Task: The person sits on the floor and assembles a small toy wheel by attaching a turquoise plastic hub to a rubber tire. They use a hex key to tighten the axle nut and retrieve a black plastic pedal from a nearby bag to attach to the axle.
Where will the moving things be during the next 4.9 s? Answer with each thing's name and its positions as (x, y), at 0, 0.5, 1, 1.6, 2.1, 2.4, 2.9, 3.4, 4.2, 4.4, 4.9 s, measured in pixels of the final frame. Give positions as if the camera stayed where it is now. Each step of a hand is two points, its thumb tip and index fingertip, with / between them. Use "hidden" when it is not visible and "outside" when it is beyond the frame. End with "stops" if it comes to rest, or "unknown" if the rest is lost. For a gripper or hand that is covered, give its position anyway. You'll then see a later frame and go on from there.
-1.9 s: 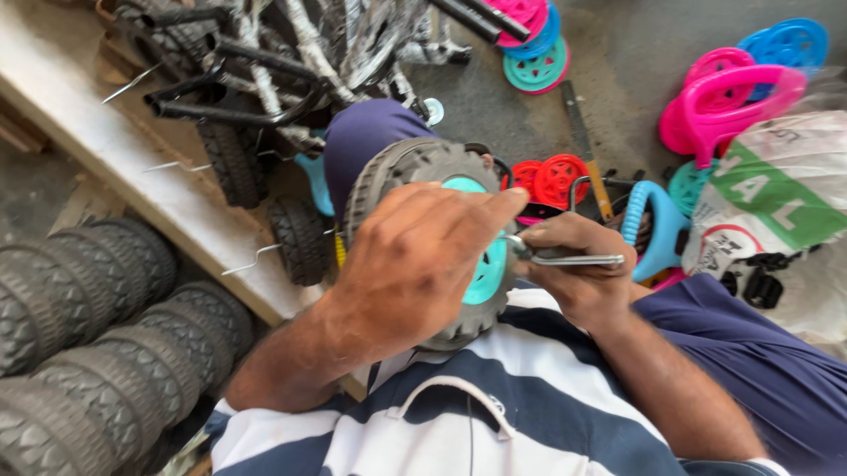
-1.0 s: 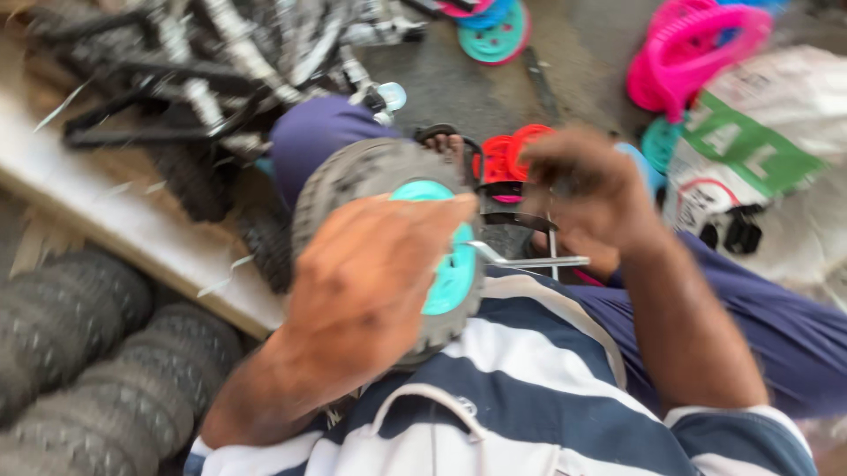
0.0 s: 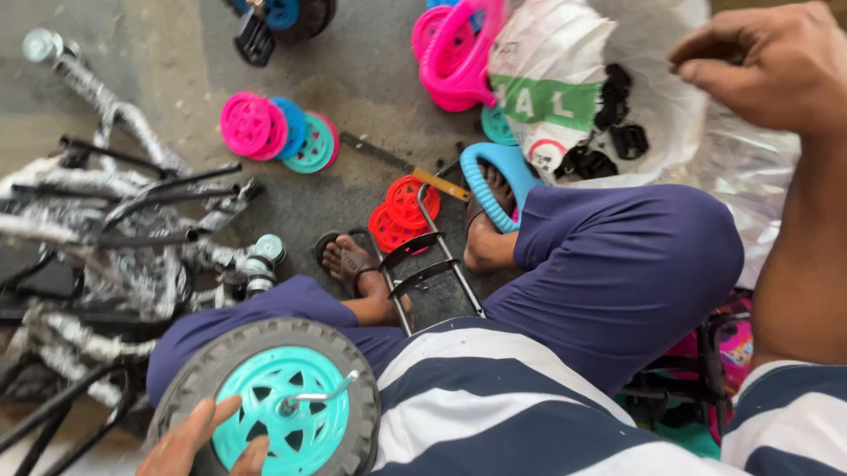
black toy wheel with turquoise hub and crank axle: (271, 403) (224, 459) (195, 469) outside outside outside outside outside outside outside outside
small gold metal bracket: hidden hidden (591, 143) (445, 354) (389, 381) (389, 381) hidden hidden hidden hidden outside
left hand: (256, 438)/(206, 404) (239, 457)/(190, 429) (248, 460)/(195, 429) outside/(202, 466) outside outside outside outside/(244, 475) outside outside outside
right hand: (687, 44)/(707, 15) (543, 89)/(546, 74) (587, 150)/(591, 122) (451, 370)/(436, 330) (406, 404)/(372, 366) (403, 401)/(374, 376) outside/(349, 471) (360, 474)/(339, 463) outside (350, 473)/(354, 430) outside/(312, 428)

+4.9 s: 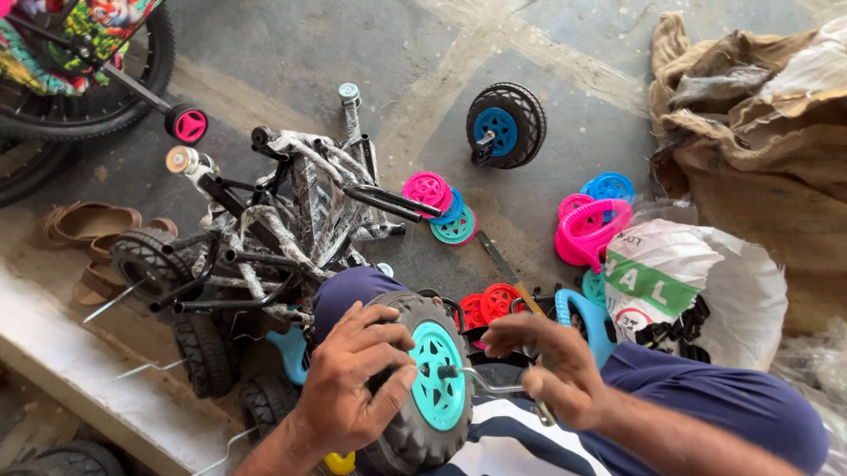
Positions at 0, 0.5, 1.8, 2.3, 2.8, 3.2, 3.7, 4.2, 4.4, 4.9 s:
black toy wheel with turquoise hub and crank axle: (417, 379) (403, 364) (401, 363) (403, 364) (394, 371) (393, 380) (403, 379) (402, 382) (401, 383) (408, 377)
small gold metal bracket: (543, 407) (535, 369) (519, 367) (508, 374) (505, 379) (501, 371) (516, 367) (523, 358) (523, 364) (523, 345)
left hand: (407, 372)/(405, 365) (412, 358)/(404, 352) (411, 349)/(404, 351) (414, 356)/(407, 356) (409, 357)/(397, 361) (406, 358)/(395, 357) (423, 372)/(408, 370) (418, 374)/(406, 374) (424, 381)/(411, 376) (429, 383)/(415, 370)
right hand: (520, 380)/(488, 328) (498, 379)/(476, 347) (511, 377)/(494, 357) (517, 416)/(500, 388) (501, 404)/(491, 389) (489, 394)/(479, 380) (496, 367)/(505, 337) (538, 358)/(520, 339) (542, 379)/(516, 349) (523, 349)/(508, 349)

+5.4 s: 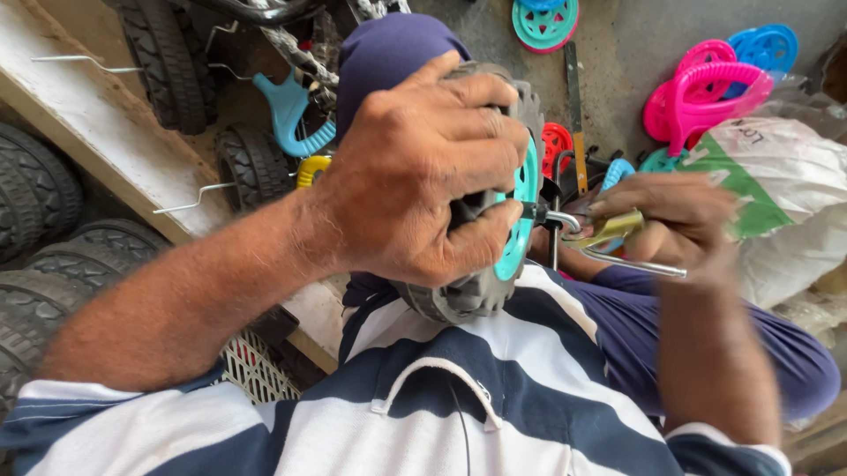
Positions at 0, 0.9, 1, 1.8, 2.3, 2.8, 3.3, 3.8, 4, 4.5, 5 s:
black toy wheel with turquoise hub and crank axle: (474, 201) (471, 205) (474, 200) (490, 197) (489, 199) (487, 195) (499, 191) (498, 207) (488, 223) (555, 207) (657, 183)
small gold metal bracket: (611, 229) (591, 233) (602, 233) (592, 230) (587, 228) (583, 207) (591, 231) (560, 205) (561, 215) hidden hidden
left hand: (506, 218)/(490, 194) (516, 212)/(510, 192) (521, 212)/(517, 192) (530, 230)/(525, 210) (529, 238)/(523, 217) (535, 234)/(528, 216) (550, 244)/(545, 226) (547, 236)/(544, 215) (484, 183)/(491, 146) (473, 212)/(489, 172) (574, 155)/(591, 118)
right hand: (597, 260)/(596, 226) (618, 246)/(598, 205) (620, 257)/(596, 210) (588, 265)/(586, 238) (581, 260)/(569, 221) (560, 247)/(556, 205) (576, 249)/(586, 235) (563, 258)/(583, 224) (570, 266)/(579, 227) (603, 248)/(601, 235) (654, 236)/(649, 231)

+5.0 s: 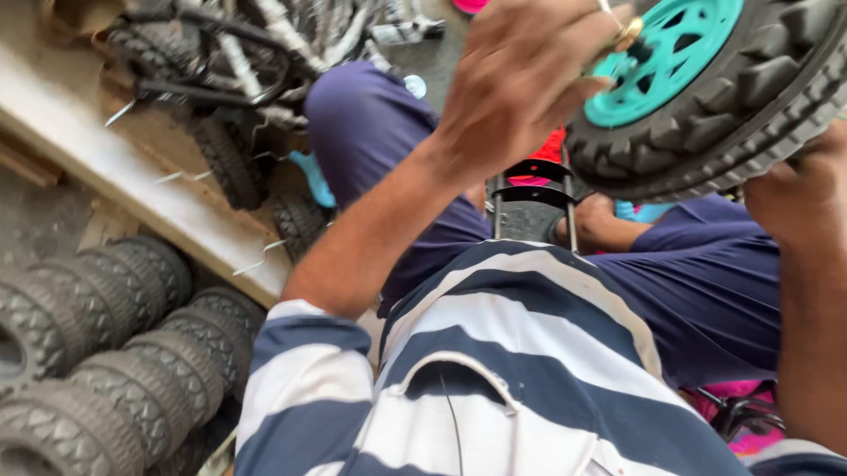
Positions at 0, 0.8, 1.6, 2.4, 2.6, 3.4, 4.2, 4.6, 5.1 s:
black toy wheel with turquoise hub and crank axle: (708, 79) outside outside outside outside outside outside outside outside
black metal fork frame: (532, 188) (578, 170) (577, 79) (590, 9) outside outside outside outside outside
left hand: (582, 87)/(587, 42) (513, 195)/(518, 193) (582, 18)/outside outside outside outside outside outside outside
right hand: (738, 140)/(731, 136) outside (846, 8)/outside outside outside outside outside (685, 10)/outside (688, 21)/(694, 1)

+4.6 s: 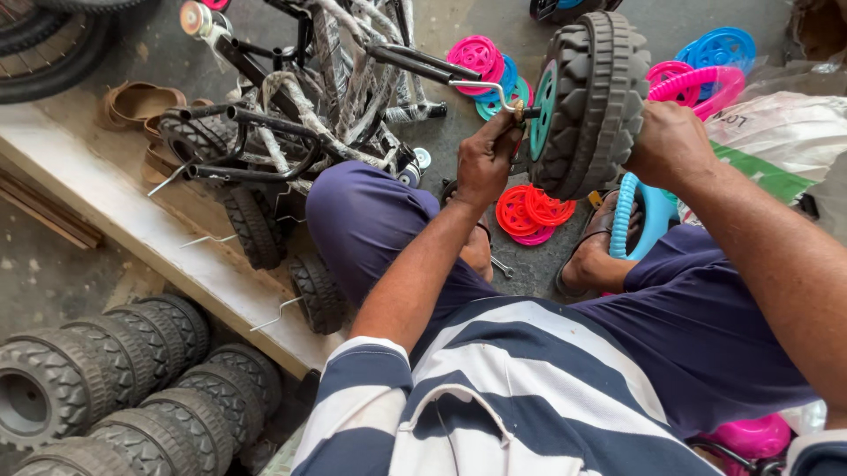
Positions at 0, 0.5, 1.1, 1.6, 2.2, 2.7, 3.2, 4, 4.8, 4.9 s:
black toy wheel with turquoise hub and crank axle: (586, 106) (587, 108) (593, 103) (591, 110) (588, 112) (579, 115) (569, 109) (590, 115) (582, 110) (582, 106)
black metal fork frame: (516, 159) (516, 159) (512, 155) (510, 159) (505, 161) (507, 169) (504, 169) (499, 170) (510, 160) (516, 155)
left hand: (518, 129)/(517, 102) (527, 132)/(521, 104) (525, 119)/(532, 107) (511, 135)/(504, 105) (519, 139)/(509, 115) (513, 137)/(513, 112) (512, 139)/(512, 110) (501, 133)/(517, 103) (506, 124)/(515, 99) (509, 127)/(515, 99)
right hand: (619, 147)/(627, 132) (625, 153)/(628, 138) (623, 152)/(626, 138) (619, 160)/(623, 144) (620, 154)/(627, 144) (626, 161)/(623, 125) (639, 136)/(643, 125) (647, 142)/(653, 143) (645, 144)/(647, 126) (646, 143)/(646, 122)

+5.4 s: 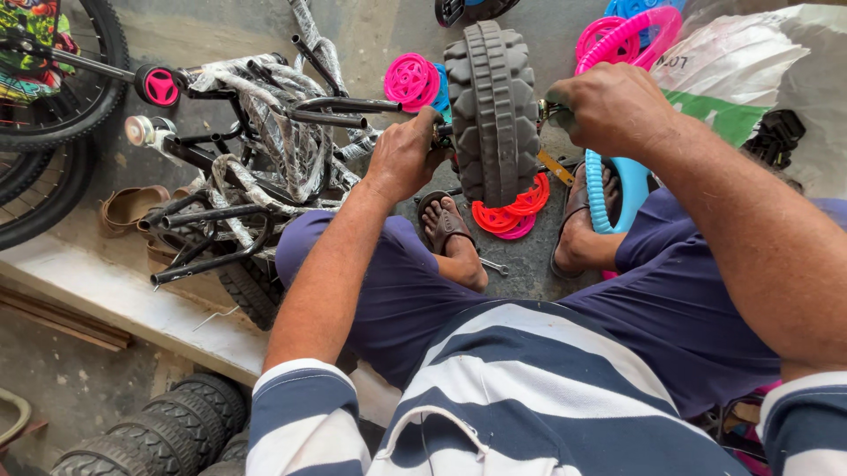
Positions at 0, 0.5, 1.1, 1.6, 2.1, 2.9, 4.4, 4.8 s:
black toy wheel with turquoise hub and crank axle: (491, 114) (490, 115) (499, 116) (503, 116) (502, 110) (487, 109) (366, 309) (382, 305)
small gold metal bracket: (544, 112) (543, 114) hidden hidden hidden (541, 103) (414, 290) (449, 285)
left hand: (445, 152)/(432, 120) (441, 154)/(430, 121) (437, 152)/(427, 129) (446, 152)/(435, 125) (441, 152)/(437, 112) (446, 141)/(443, 115) (355, 337)/(362, 315) (354, 341)/(361, 313)
right hand: (580, 125)/(564, 106) (574, 128)/(559, 105) (557, 122)/(568, 107) (562, 134)/(574, 111) (562, 130)/(569, 106) (580, 112)/(566, 101) (420, 306)/(408, 279) (447, 297)/(445, 273)

